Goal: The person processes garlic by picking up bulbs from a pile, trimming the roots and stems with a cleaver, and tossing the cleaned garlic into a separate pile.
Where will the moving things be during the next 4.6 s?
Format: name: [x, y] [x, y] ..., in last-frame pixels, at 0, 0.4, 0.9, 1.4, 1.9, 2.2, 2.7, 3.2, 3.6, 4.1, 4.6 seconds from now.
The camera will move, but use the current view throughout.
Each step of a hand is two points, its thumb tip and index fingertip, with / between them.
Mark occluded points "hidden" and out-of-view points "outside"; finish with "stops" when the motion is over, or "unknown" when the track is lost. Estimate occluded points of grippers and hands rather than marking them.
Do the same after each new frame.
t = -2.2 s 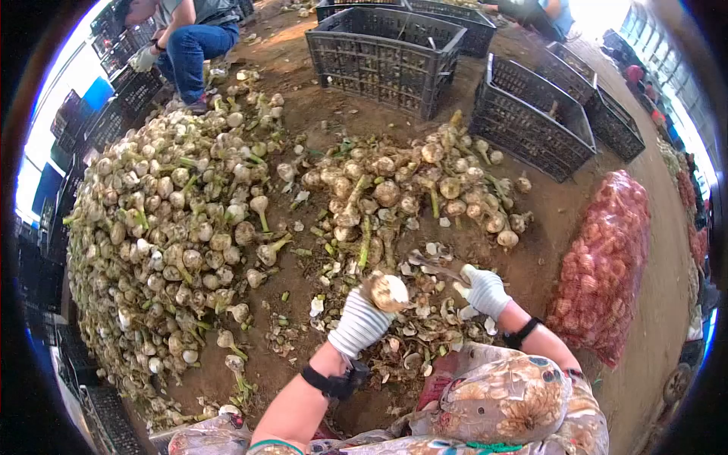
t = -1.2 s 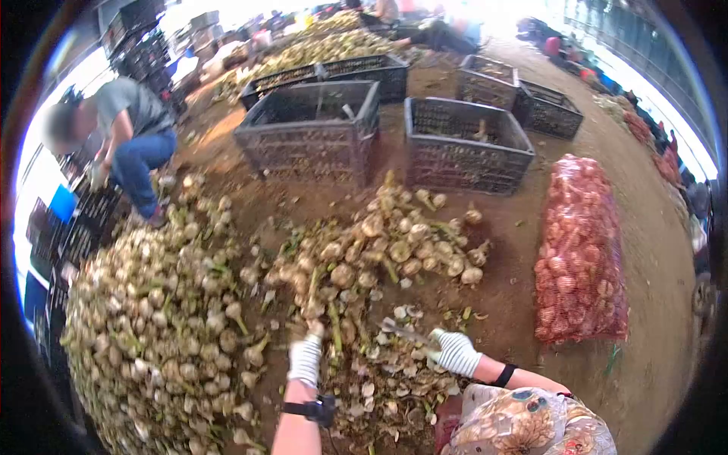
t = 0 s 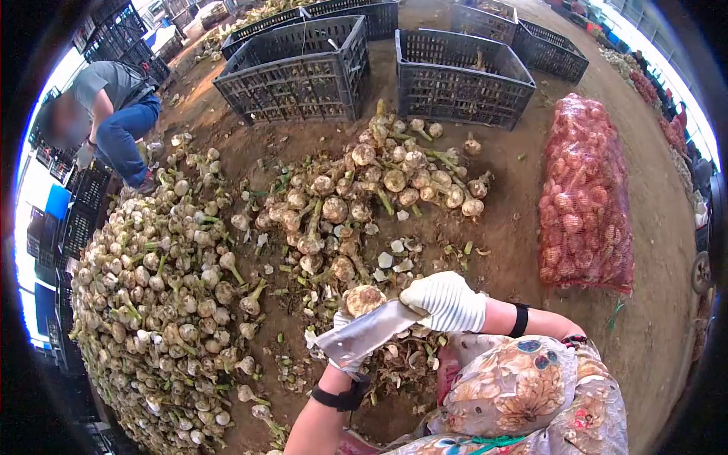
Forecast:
steel cleaver: [367, 332] [410, 268] [371, 329] [415, 259] [408, 281] [369, 317] [377, 332] [395, 300] [361, 323] [365, 320] hidden
garlic bulb with stem: [364, 301] [376, 312] [334, 304] [121, 300] hidden hidden hidden hidden hidden hidden hidden
garlic bulb with stem: [342, 268] [342, 268] [342, 268] [342, 268] [344, 265] [362, 294] [364, 308] [331, 280] [340, 292] [339, 295] hidden
left hand: [353, 310]/[376, 296] [377, 307]/[382, 294] [383, 296]/[397, 291] [158, 278]/[168, 264] [357, 280]/[327, 252] [362, 323]/[365, 306] [379, 339]/[378, 319] [335, 297]/[319, 268] [338, 286]/[348, 277] [337, 290]/[345, 281] [197, 321]/[214, 294]
right hand: [416, 317]/[414, 308] [436, 282]/[442, 276] [406, 309]/[408, 302] [429, 278]/[436, 270] [434, 295]/[442, 287] [412, 304]/[418, 298] [417, 305]/[418, 302] [422, 299]/[427, 291] [403, 302]/[406, 296] [406, 298]/[408, 292] [448, 277]/[448, 264]

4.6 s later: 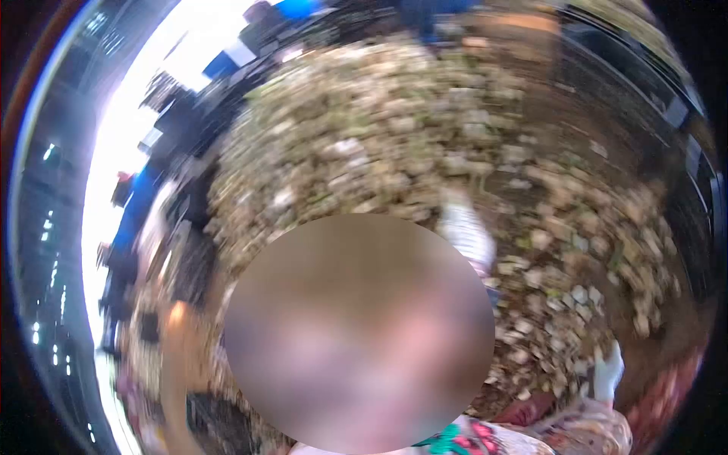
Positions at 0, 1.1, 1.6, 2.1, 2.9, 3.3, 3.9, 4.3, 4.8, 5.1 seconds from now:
steel cleaver: hidden hidden hidden [657, 309] [583, 334] [572, 344] [563, 352] [568, 327] [658, 286] [649, 288]
garlic bulb with stem: hidden hidden hidden [588, 273] [598, 313] [614, 325] [585, 275] [573, 294] hidden hidden
left hand: [446, 192]/[473, 188] [347, 232]/[365, 233] [524, 254]/[512, 238] [572, 295]/[571, 269] [577, 315]/[582, 329] [582, 327]/[594, 332] [581, 290]/[577, 292] [569, 292]/[573, 300] [545, 224]/[552, 222] [565, 300]/[568, 290]
right hand: [597, 349]/[603, 341] [604, 320]/[612, 316] [589, 367]/[593, 368] [648, 325]/[652, 325] [605, 357]/[607, 354] [596, 361]/[601, 359] [588, 365]/[592, 358] [592, 345]/[597, 339] [643, 303]/[651, 302] [636, 308]/[646, 301]

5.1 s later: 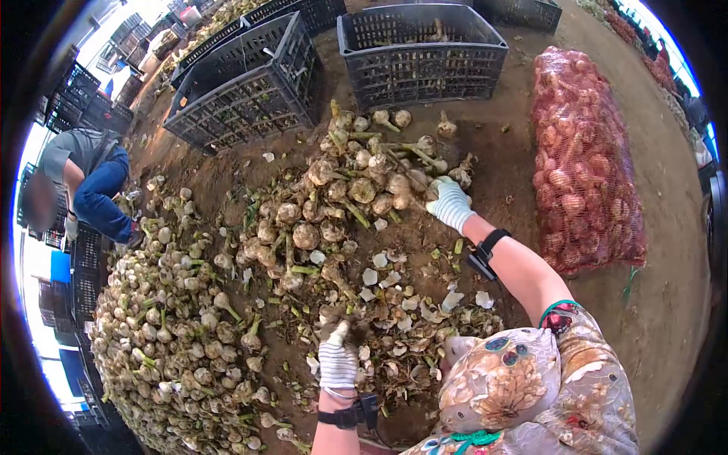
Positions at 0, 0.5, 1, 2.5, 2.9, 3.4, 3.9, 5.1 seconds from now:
steel cleaver: [419, 176] [427, 214] [378, 354] [470, 205] [395, 366] [379, 346] [399, 266] [413, 285]
garlic bulb with stem: [435, 191] [396, 284] [370, 317] hidden hidden hidden hidden hidden
pale garlic bulb with stem: [454, 203] [454, 203] [454, 203] [467, 236] [396, 291] [377, 308] [393, 333] [326, 306]
left hand: [342, 324]/[339, 309] [408, 320]/[375, 281] [356, 336]/[380, 320] [242, 332]/[257, 328] [380, 310]/[408, 301] [347, 326]/[377, 307] [396, 334]/[398, 321] [349, 302]/[348, 300]
right hand: [428, 205]/[433, 183] [410, 281]/[405, 261] [427, 322]/[429, 316] [466, 219]/[472, 203] [416, 333]/[412, 328] [428, 319]/[430, 312] [441, 289]/[446, 281] [441, 288]/[441, 283]

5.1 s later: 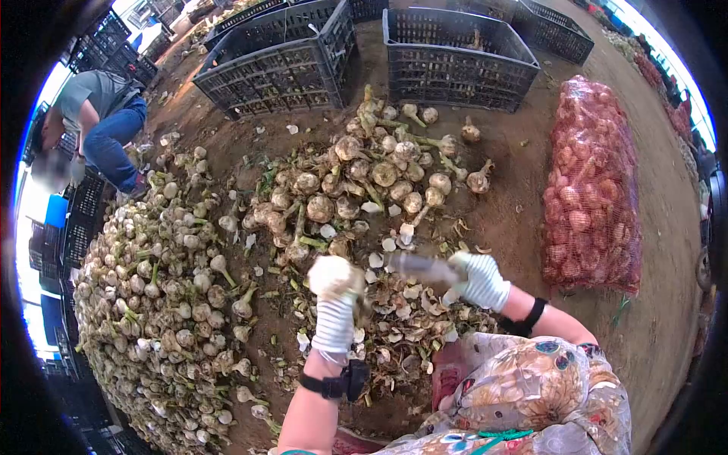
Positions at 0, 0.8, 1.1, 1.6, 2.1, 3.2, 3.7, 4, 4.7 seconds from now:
steel cleaver: [423, 268] [438, 243] [433, 272] [404, 272] [379, 316] [387, 339] [439, 254] [428, 254] [413, 243]
garlic bulb with stem: [296, 251] [296, 251] [295, 251] [353, 294] [362, 302] [329, 298] [266, 306] hidden hidden
left hand: [362, 272]/[359, 273] [130, 297]/[148, 260] [314, 256]/[294, 238] [325, 291]/[352, 282] [368, 319]/[377, 301] [354, 281]/[395, 285] [270, 286]/[296, 293] [226, 256]/[227, 255] [427, 317]/[420, 299]
right hand: [450, 276]/[451, 271] [456, 262]/[464, 254] [452, 288]/[458, 278] [413, 304]/[418, 290] [419, 315]/[419, 301] [428, 318]/[429, 313] [459, 271]/[465, 266] [449, 274]/[456, 264] [420, 298]/[411, 292]

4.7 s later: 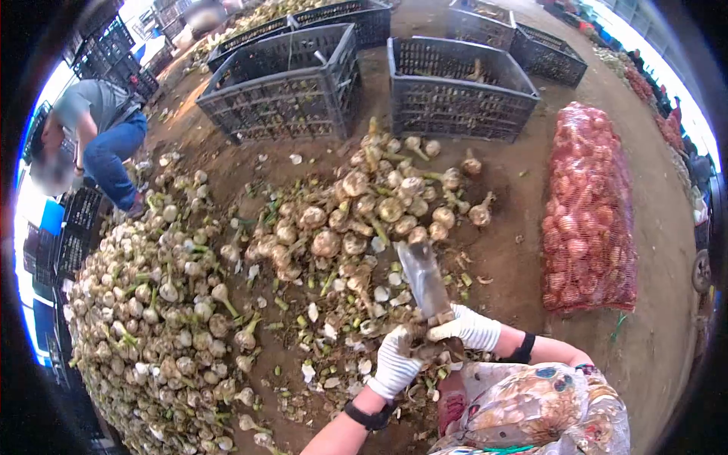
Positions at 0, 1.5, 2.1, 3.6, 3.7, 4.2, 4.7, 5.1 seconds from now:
steel cleaver: [423, 280] [482, 229] [515, 241] [393, 350] [392, 355] [400, 364] [406, 318] [429, 286]
garlic bulb with stem: hidden hidden [283, 293] [394, 320] [393, 323] [346, 309] [345, 331] hidden
garlic bulb with stem: hidden [404, 287] [392, 304] stops
left hand: [437, 349]/[430, 333] [411, 328]/[413, 298] [282, 303]/[279, 294] [382, 341]/[395, 327] [390, 345]/[398, 330] [374, 299]/[402, 306] [354, 318]/[373, 325] [275, 285]/[280, 285]
right hand: [430, 332]/[421, 326] [471, 273]/[465, 271] [500, 290]/[497, 275] [446, 338]/[446, 334] [443, 337]/[444, 334] [442, 344]/[443, 338] [442, 308]/[446, 303] [450, 299]/[457, 290]

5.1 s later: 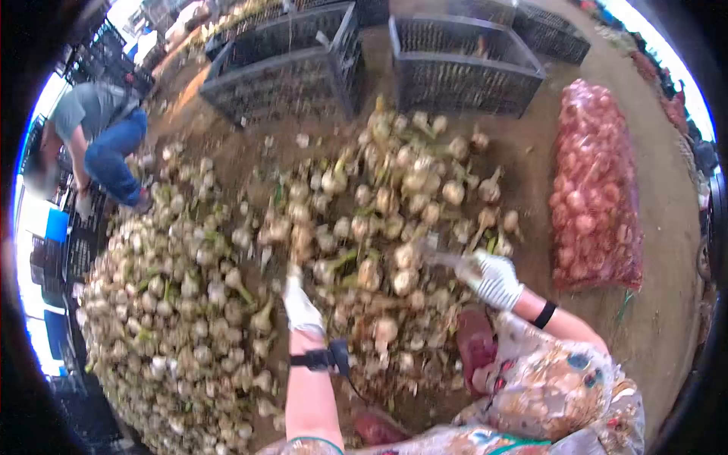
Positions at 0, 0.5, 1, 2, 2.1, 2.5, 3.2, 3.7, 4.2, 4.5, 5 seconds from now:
steel cleaver: [444, 260] [443, 238] [421, 264] [427, 321] [409, 327] [449, 239] [448, 261] [392, 305] [412, 313] [463, 241] [405, 308]
garlic bulb with green stem: [323, 271] [367, 277] [404, 286] [365, 277] [366, 283] [307, 286] hidden hidden hidden hidden hidden
garlic bulb with green stem: [369, 274] [369, 274] [369, 274] [369, 274] [369, 274] [369, 274] [373, 276] [385, 274] [403, 286] [412, 290] [357, 285]
left hand: [291, 267]/[295, 267] [379, 290]/[359, 261] [400, 295]/[407, 273] [378, 268]/[394, 270] [379, 269]/[404, 269] [306, 272]/[334, 277] [362, 290]/[352, 273] [377, 294]/[401, 287] [416, 313]/[422, 299] [418, 294]/[421, 276] [356, 272]/[390, 264]
right hand: [464, 273]/[470, 264] [455, 275]/[457, 262] [435, 302]/[430, 271] [462, 306]/[463, 301] [453, 307]/[454, 301] [469, 257]/[471, 250] [466, 279]/[473, 269] [441, 289]/[442, 285] [449, 292]/[452, 288] [486, 253]/[491, 248] [444, 287]/[445, 281]

